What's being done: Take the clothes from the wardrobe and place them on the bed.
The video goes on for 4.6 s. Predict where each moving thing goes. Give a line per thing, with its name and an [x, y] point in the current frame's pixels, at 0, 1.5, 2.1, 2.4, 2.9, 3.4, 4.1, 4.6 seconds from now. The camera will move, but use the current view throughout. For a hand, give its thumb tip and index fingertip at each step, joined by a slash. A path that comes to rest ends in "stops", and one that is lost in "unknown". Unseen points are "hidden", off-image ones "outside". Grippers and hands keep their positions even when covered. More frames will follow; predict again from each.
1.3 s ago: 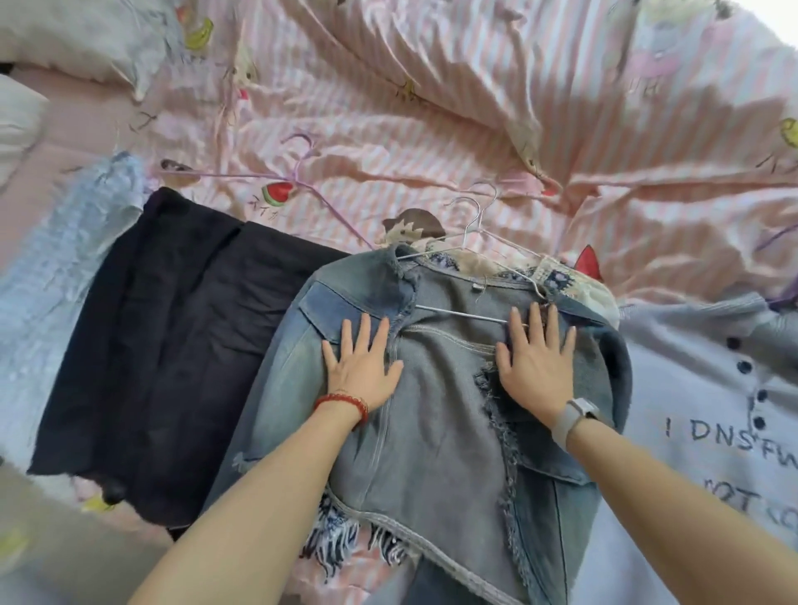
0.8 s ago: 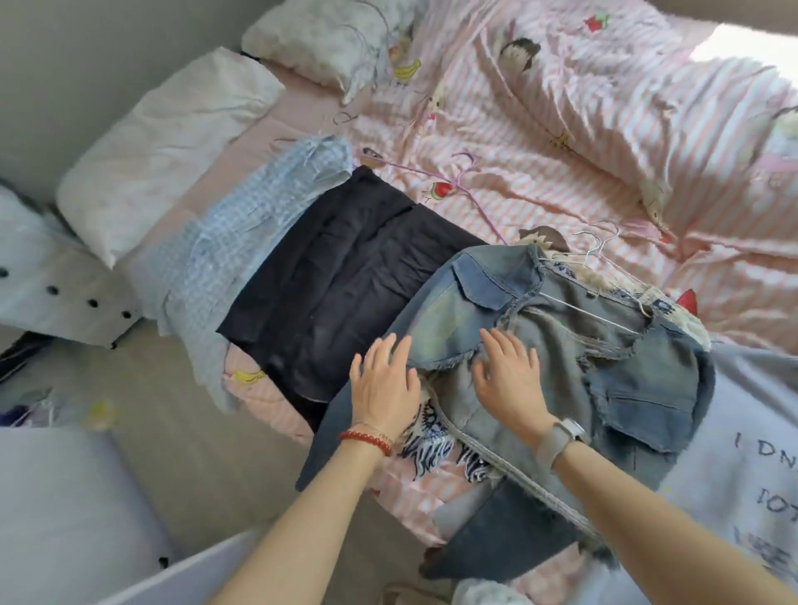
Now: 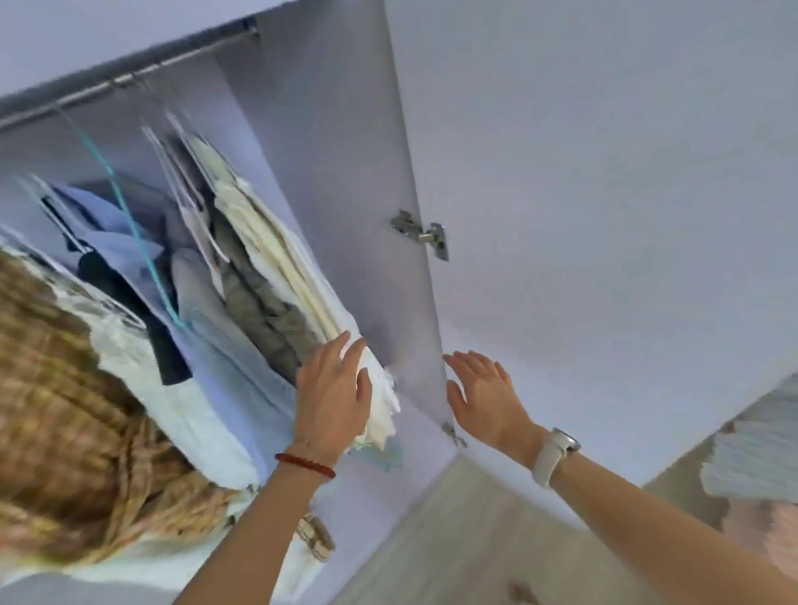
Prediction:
white long-sleeve top on hanger: [343, 324] [310, 262] [379, 300] [461, 369] [629, 603] hidden hidden hidden
left hand: [359, 370]/[360, 343] [223, 227]/[213, 195] [308, 254]/[306, 218] [409, 307]/[403, 304] [592, 500]/[576, 497] unknown
right hand: [450, 378]/[445, 346] [274, 162]/[266, 155] [397, 260]/[396, 262] [500, 350]/[498, 355] outside unknown

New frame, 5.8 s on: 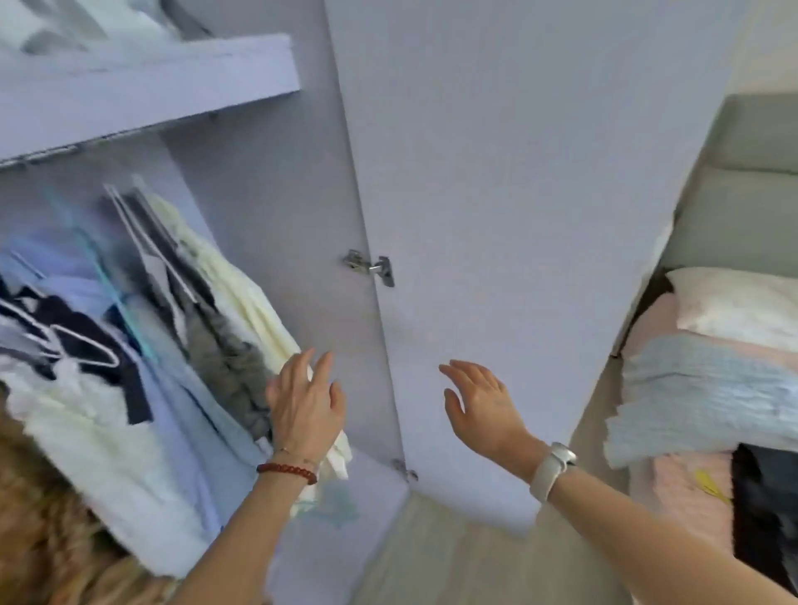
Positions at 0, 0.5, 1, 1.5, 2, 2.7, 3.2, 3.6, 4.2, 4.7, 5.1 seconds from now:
pale yellow dress with black bows on hanger: [249, 312] [249, 312] [254, 307] [267, 300] [376, 391] [634, 517] [769, 455] [766, 345] outside [795, 411] outside
left hand: [331, 387]/[326, 358] [189, 263]/[172, 245] [171, 279]/[150, 247] [177, 278]/[150, 246] [301, 311]/[305, 286] [615, 413]/[620, 429] [797, 296]/[791, 304] outside outside outside outside
right hand: [447, 387]/[441, 357] [234, 250]/[230, 255] [200, 233]/[188, 230] [240, 224]/[249, 243] [396, 334]/[394, 339] [761, 412]/[759, 422] outside outside outside outside outside

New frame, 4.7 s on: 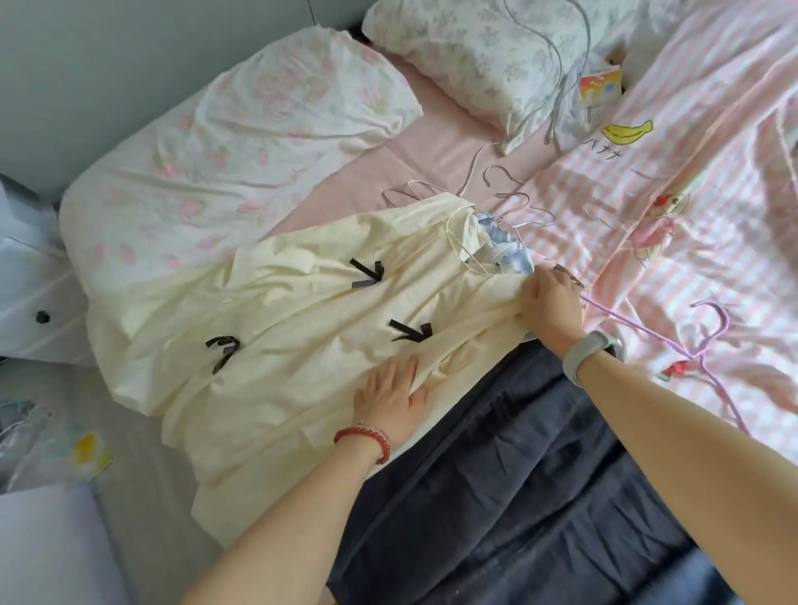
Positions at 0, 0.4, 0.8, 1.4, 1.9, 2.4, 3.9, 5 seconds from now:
left hand: [422, 384]/[413, 352] [300, 415]/[294, 372] outside unknown
right hand: [538, 285]/[532, 291] [417, 356]/[414, 324] outside unknown

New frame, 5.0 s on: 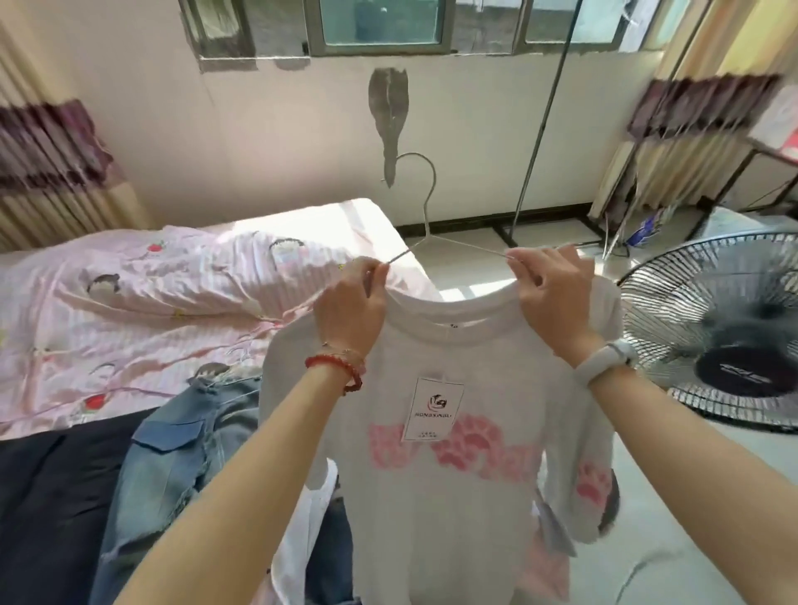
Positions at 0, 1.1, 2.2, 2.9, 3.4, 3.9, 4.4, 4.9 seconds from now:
white T-shirt with pink paw prints on hanger: [449, 455] [410, 426] hidden hidden hidden hidden hidden hidden
left hand: [381, 263]/[379, 267] [377, 377]/[365, 362] unknown
right hand: [512, 258]/[508, 256] [431, 365]/[428, 354] unknown

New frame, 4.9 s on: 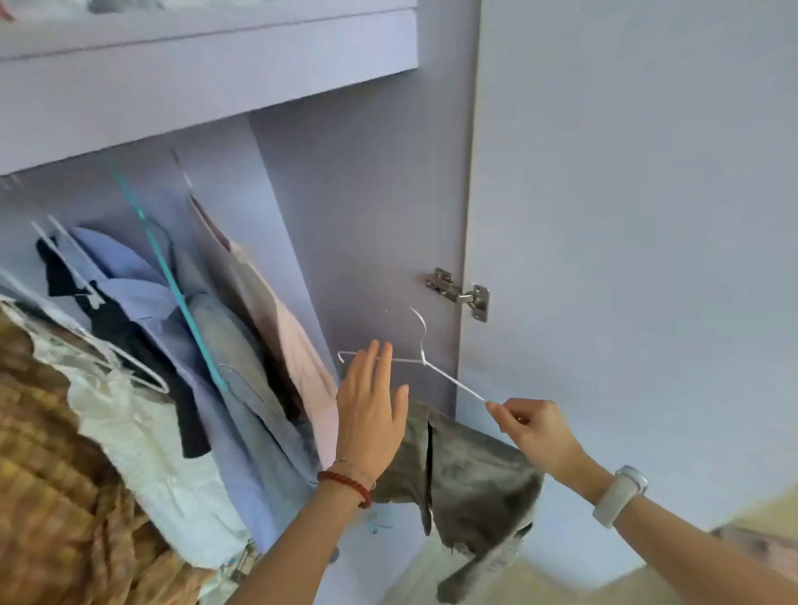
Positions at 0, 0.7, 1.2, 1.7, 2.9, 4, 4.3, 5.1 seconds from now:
camouflage pants on hanger: [461, 486] outside outside outside outside hidden hidden hidden
pink T-shirt on hanger: [287, 343] [287, 343] [287, 343] [287, 343] [287, 343] [287, 343] [287, 343] [307, 354]
left hand: [403, 380]/[387, 341] outside outside outside outside [530, 562]/[516, 507] [320, 504]/[301, 459] [223, 332]/[205, 304]
right hand: [489, 403]/[516, 436] outside outside outside outside [621, 576]/[603, 525] [425, 462]/[408, 428] [252, 249]/[241, 245]

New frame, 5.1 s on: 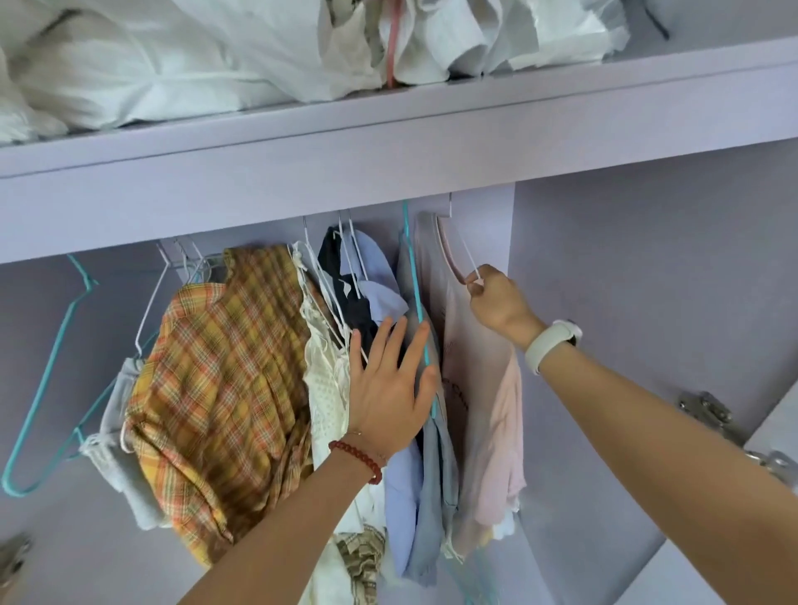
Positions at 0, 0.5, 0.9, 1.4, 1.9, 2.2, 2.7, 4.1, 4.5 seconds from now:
pink T-shirt on hanger: [484, 405] [490, 387] outside outside hidden hidden hidden hidden hidden
left hand: [428, 363]/[422, 328] [422, 362]/[418, 329] [489, 450]/[503, 413] outside unknown
right hand: [478, 287]/[468, 280] [522, 311]/[519, 308] outside unknown

